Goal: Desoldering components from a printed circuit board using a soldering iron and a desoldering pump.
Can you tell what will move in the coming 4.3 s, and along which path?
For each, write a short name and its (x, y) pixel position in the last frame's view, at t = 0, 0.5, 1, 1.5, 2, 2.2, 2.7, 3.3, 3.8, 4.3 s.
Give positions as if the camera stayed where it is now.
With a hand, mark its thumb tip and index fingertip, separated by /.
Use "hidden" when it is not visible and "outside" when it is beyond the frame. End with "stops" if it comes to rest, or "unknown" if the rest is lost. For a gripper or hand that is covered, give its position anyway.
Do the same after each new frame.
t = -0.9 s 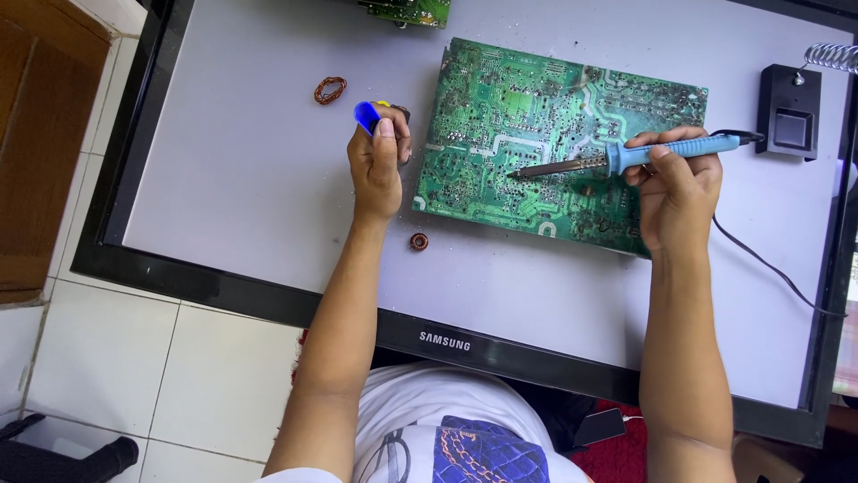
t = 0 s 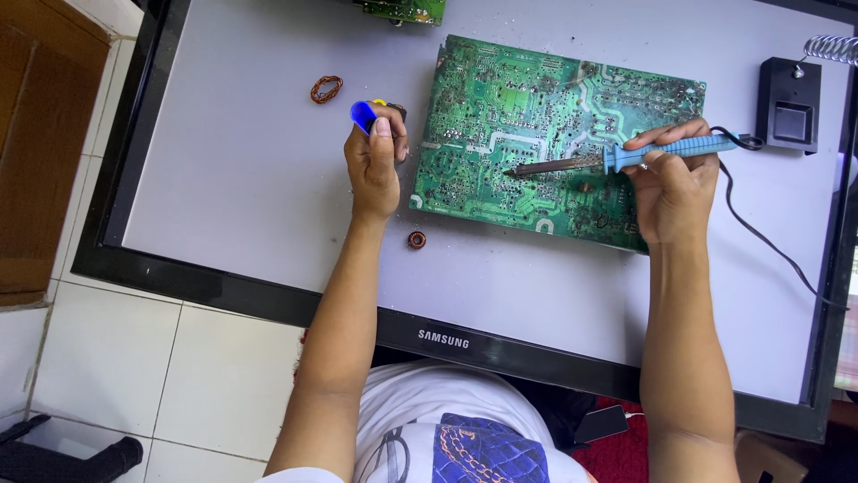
right hand: (644, 157)/(667, 141) (652, 151)/(666, 140) (655, 150)/(672, 140) (655, 147)/(671, 138) (649, 147)/(666, 139) (651, 147)/(666, 139) (658, 146)/(674, 138) (648, 143)/(670, 136) (650, 139)/(675, 130) (654, 132)/(677, 135)

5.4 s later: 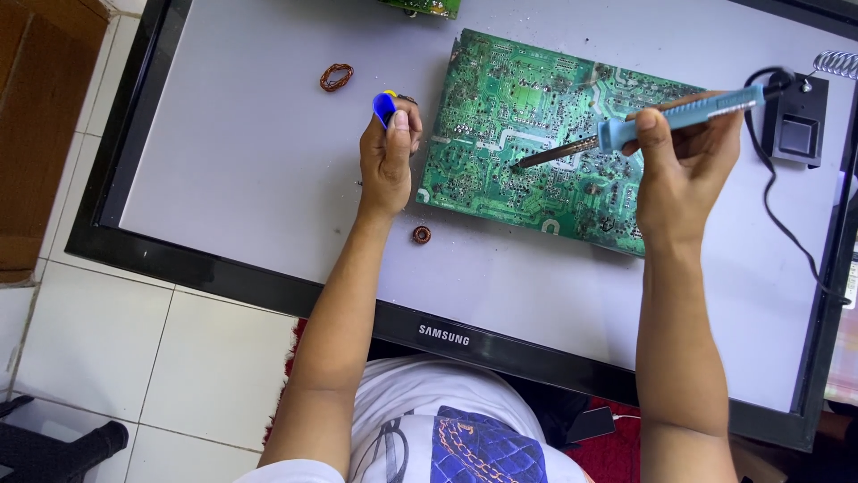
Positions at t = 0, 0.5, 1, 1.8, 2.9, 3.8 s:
light blue soldering iron: (622, 131) (622, 146) (626, 156) (630, 152) (635, 153) (632, 161)
blue desoldering pump: (387, 115) (364, 104) (357, 113) (370, 116) (372, 117) (376, 122)
left hand: (402, 115)/(418, 130) (377, 105)/(399, 116) (367, 109)/(390, 116) (383, 116)/(403, 122) (386, 117)/(406, 123) (390, 119)/(408, 128)
right hand: (646, 107)/(673, 105) (650, 127)/(674, 129) (662, 143)/(674, 149) (656, 141)/(675, 141) (669, 139)/(679, 146) (669, 141)/(688, 154)

